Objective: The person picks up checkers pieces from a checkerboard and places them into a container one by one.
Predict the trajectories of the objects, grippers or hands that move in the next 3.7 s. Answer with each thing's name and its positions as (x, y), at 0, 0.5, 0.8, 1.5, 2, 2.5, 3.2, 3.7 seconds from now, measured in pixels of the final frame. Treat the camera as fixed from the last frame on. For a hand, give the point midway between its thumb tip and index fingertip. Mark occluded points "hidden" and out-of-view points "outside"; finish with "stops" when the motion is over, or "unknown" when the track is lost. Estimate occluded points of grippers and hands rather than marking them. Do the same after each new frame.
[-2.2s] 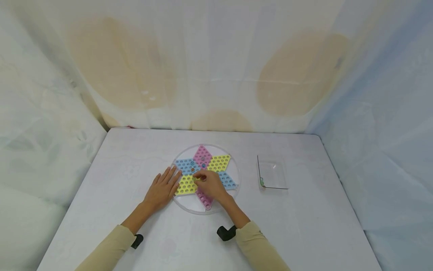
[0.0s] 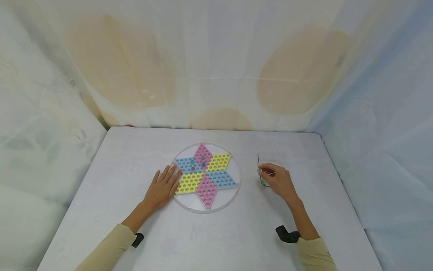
yellow-green glass marble: (260, 171) (268, 174) (268, 176) (267, 180) (267, 180) (267, 180) hidden hidden
right hand: (262, 171) (271, 173) (271, 176) (271, 179) (271, 180) (270, 180) (271, 175) unknown

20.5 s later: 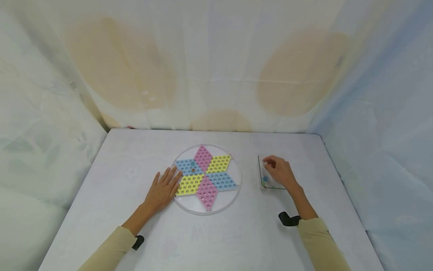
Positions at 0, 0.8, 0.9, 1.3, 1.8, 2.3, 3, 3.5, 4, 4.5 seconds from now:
clear glass marble: (265, 163) (264, 170) (264, 170) (264, 171) (263, 172) (263, 173) stops
right hand: (268, 163) (266, 171) (266, 171) (266, 172) (265, 173) (265, 173) (263, 165) (249, 163) (236, 162) unknown

